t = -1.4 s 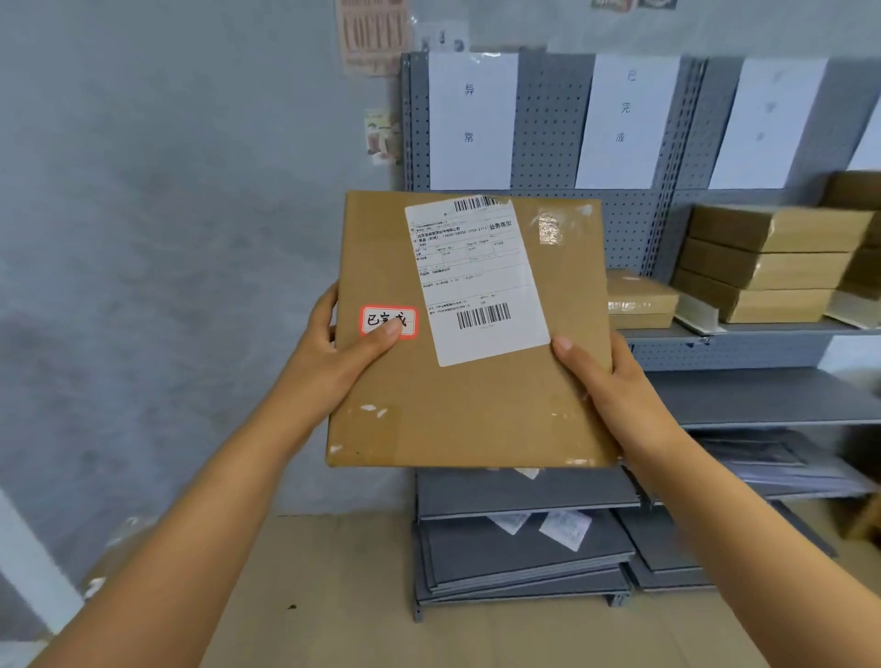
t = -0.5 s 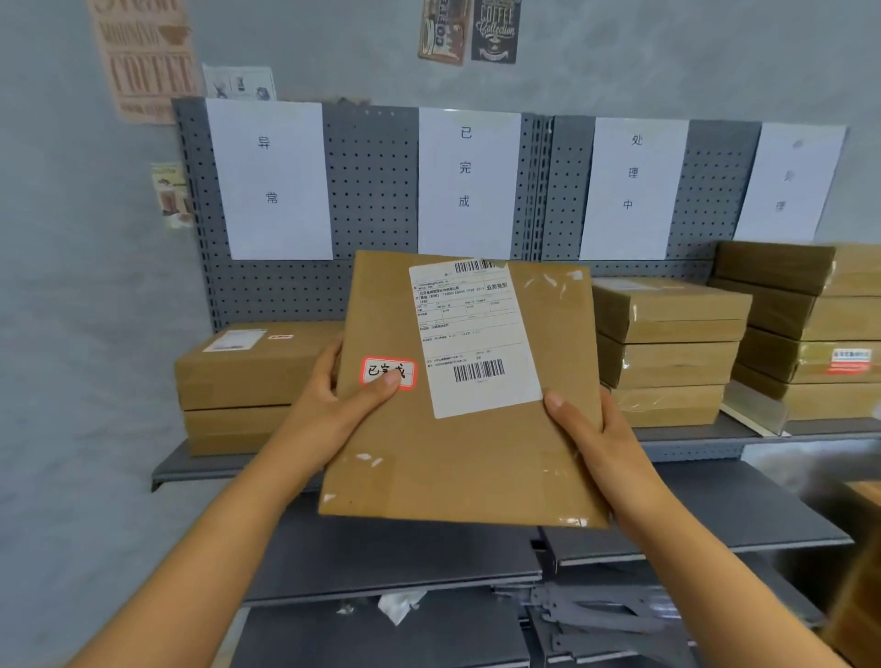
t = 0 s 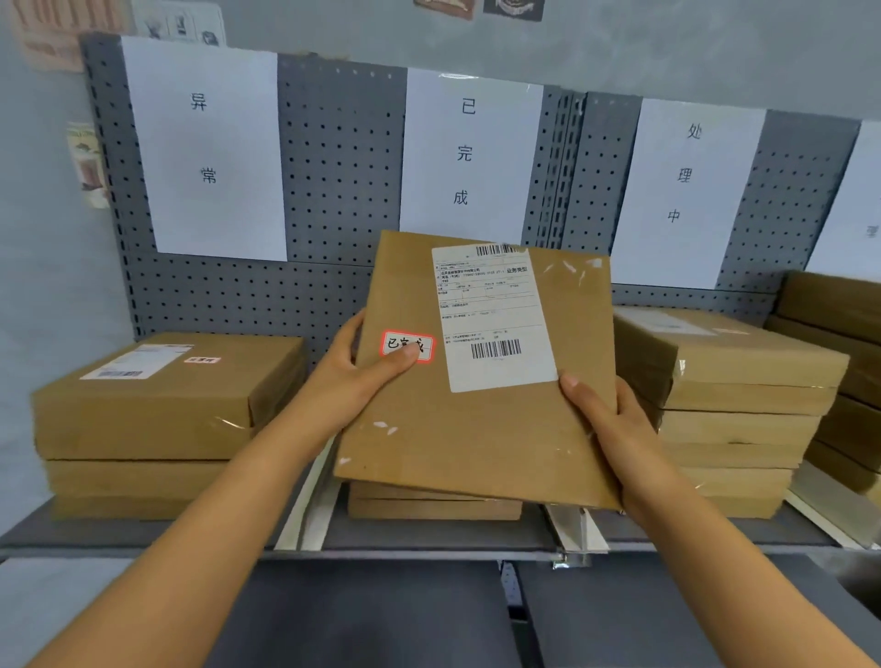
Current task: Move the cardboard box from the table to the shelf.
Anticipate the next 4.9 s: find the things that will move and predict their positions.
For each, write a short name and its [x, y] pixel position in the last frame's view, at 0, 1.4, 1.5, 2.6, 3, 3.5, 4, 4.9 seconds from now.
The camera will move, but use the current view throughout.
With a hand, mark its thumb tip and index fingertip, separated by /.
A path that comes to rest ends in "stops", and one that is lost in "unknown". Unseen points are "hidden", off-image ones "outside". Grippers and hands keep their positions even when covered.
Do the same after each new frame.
flat wide cardboard box with shipping label: [482, 369] [449, 404] [447, 403] [478, 390] [478, 390] hidden hidden hidden
left hand: [417, 346]/[379, 310] [407, 363]/[400, 384] [405, 361]/[398, 383] [289, 406]/[269, 406] outside unknown
right hand: [567, 375]/[574, 368] [494, 371]/[494, 395] [491, 370]/[492, 395] [344, 409]/[320, 382] outside unknown

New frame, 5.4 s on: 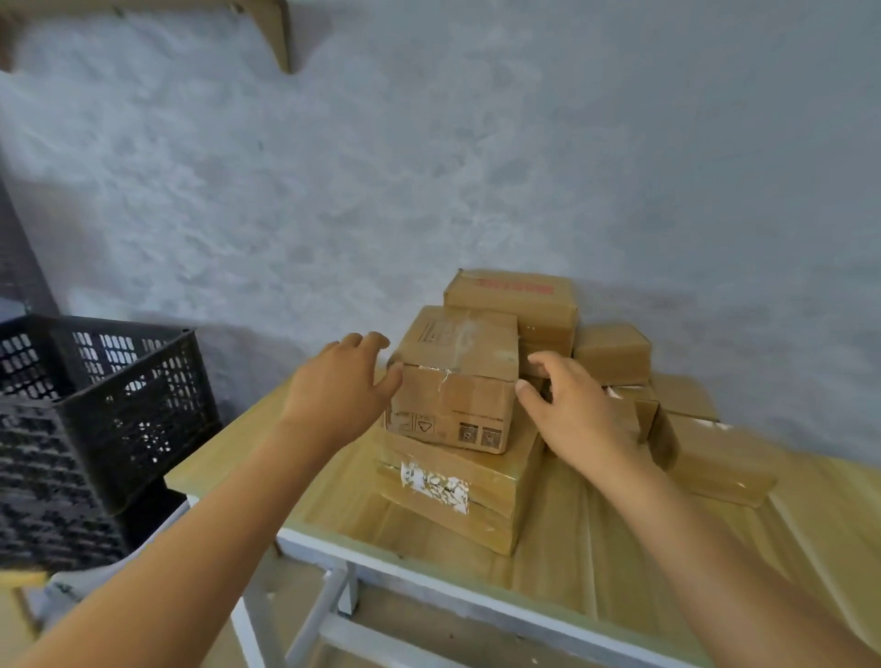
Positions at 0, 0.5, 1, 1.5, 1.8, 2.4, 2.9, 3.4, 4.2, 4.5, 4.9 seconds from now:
small SF Express cardboard box: [454, 376] [452, 379] [457, 377] [460, 335] [453, 317] [412, 342] [438, 345] [446, 328] [459, 290] [447, 326] [463, 339]
left hand: [402, 357]/[388, 333] [441, 322]/[414, 334] [439, 323]/[419, 339] [428, 315]/[413, 301] [449, 287]/[455, 300] [402, 299]/[370, 292] [391, 321]/[382, 296] [386, 319]/[391, 306] [403, 279]/[408, 285] [376, 274]/[410, 299] [392, 288]/[424, 314]
right hand: [517, 377]/[527, 351] [478, 339]/[504, 336] [477, 339]/[488, 356] [481, 307]/[520, 300] [436, 295]/[487, 243] [418, 341]/[433, 291] [478, 342]/[475, 349] [500, 330]/[518, 326] [481, 322]/[543, 310] [545, 299]/[520, 315] [534, 313]/[522, 325]

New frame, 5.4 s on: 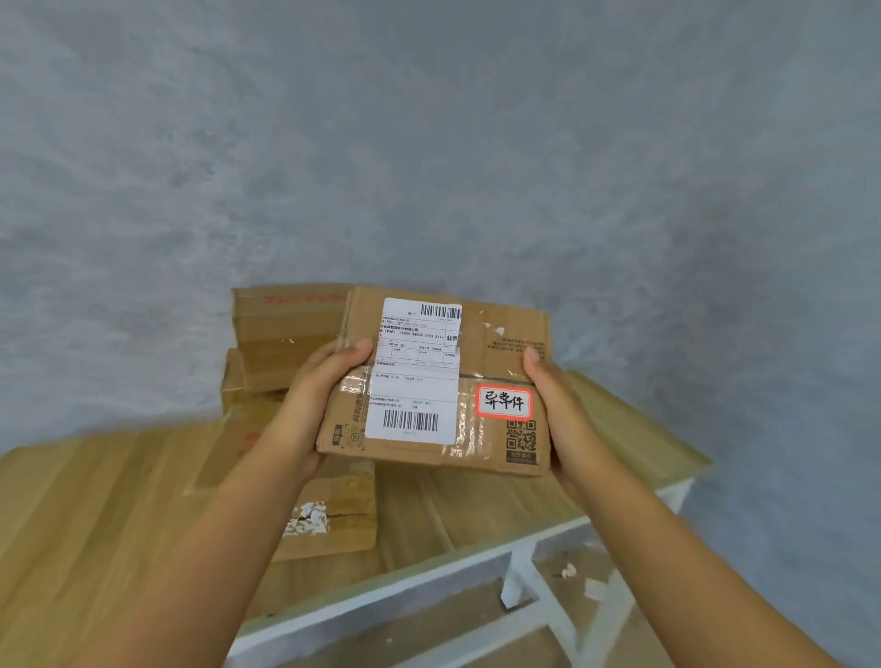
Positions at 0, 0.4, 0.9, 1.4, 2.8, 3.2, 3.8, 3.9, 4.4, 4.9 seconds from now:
small SF Express cardboard box: [438, 380] outside hidden hidden hidden hidden hidden hidden hidden hidden
left hand: [374, 350]/[384, 351] [726, 412]/[662, 391] unknown
right hand: [519, 351]/[500, 358] outside unknown

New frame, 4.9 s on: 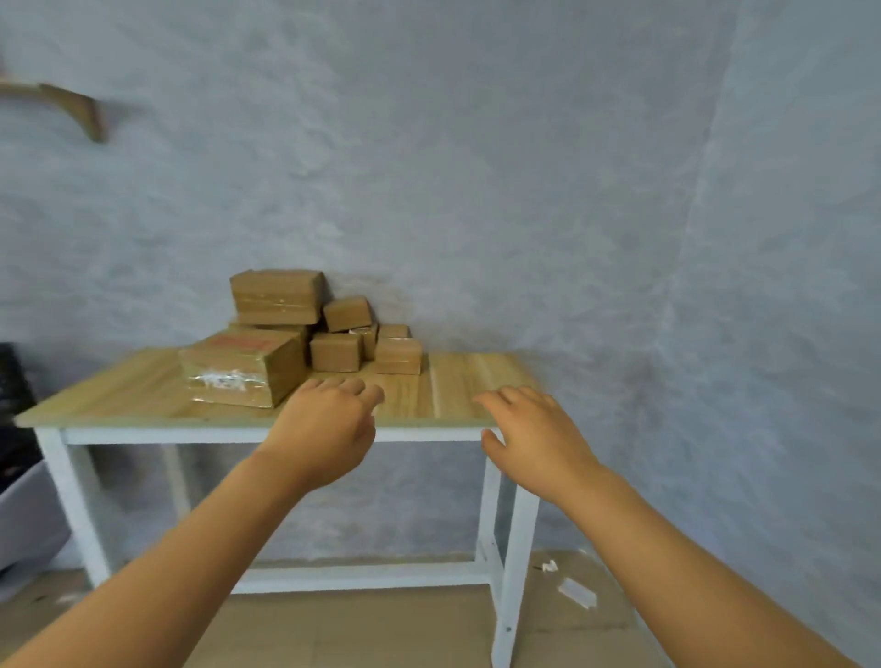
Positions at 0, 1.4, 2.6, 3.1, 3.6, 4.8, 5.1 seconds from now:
MAKEUP cardboard box with torn white label: [245, 365] [240, 367] [241, 372] [235, 364] [225, 342] [201, 360] [219, 372]
left hand: [368, 417]/[376, 404] [198, 339]/[193, 332] [207, 334]/[199, 352] [194, 333]/[190, 352] [182, 340]/[180, 353] [169, 332]/[178, 357] [177, 353]/[184, 363]
right hand: [486, 424]/[475, 395] [257, 338]/[281, 329] [252, 344]/[277, 345] [248, 339]/[264, 356] [213, 323]/[267, 296] [195, 343]/[189, 340] [227, 351]/[240, 357]

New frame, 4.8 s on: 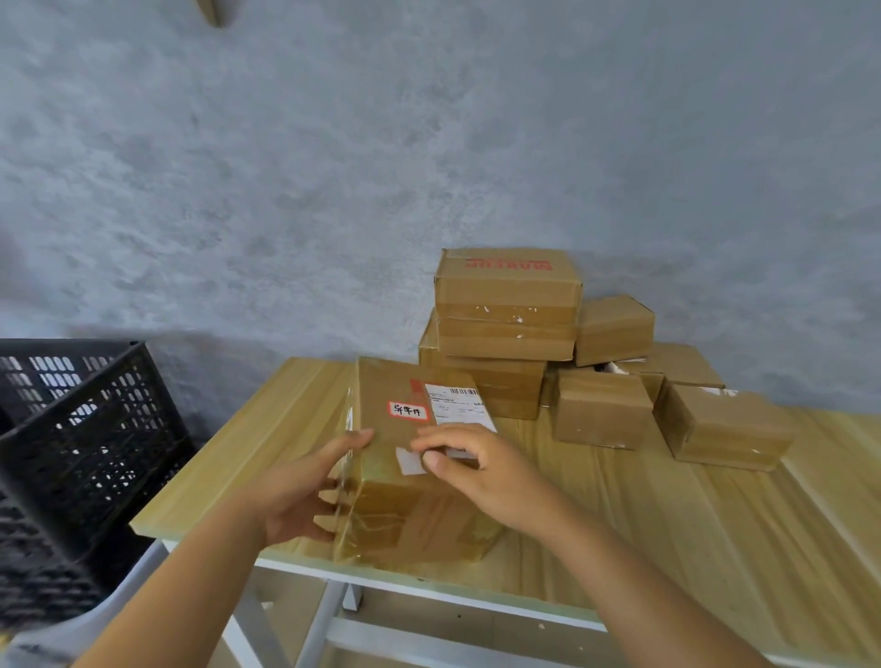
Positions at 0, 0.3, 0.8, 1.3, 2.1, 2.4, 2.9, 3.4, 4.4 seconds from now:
MAKEUP cardboard box with torn white label: [417, 461] [438, 470] [449, 472] [440, 466] [824, 601] hidden hidden hidden hidden
left hand: [379, 437]/[376, 451] [383, 461]/[389, 466] [410, 440]/[394, 451] [402, 449]/[389, 453] [729, 648]/[632, 513] unknown
right hand: [424, 458]/[407, 438] [469, 454]/[478, 449] [484, 452]/[497, 448] [476, 454]/[487, 443] outside unknown

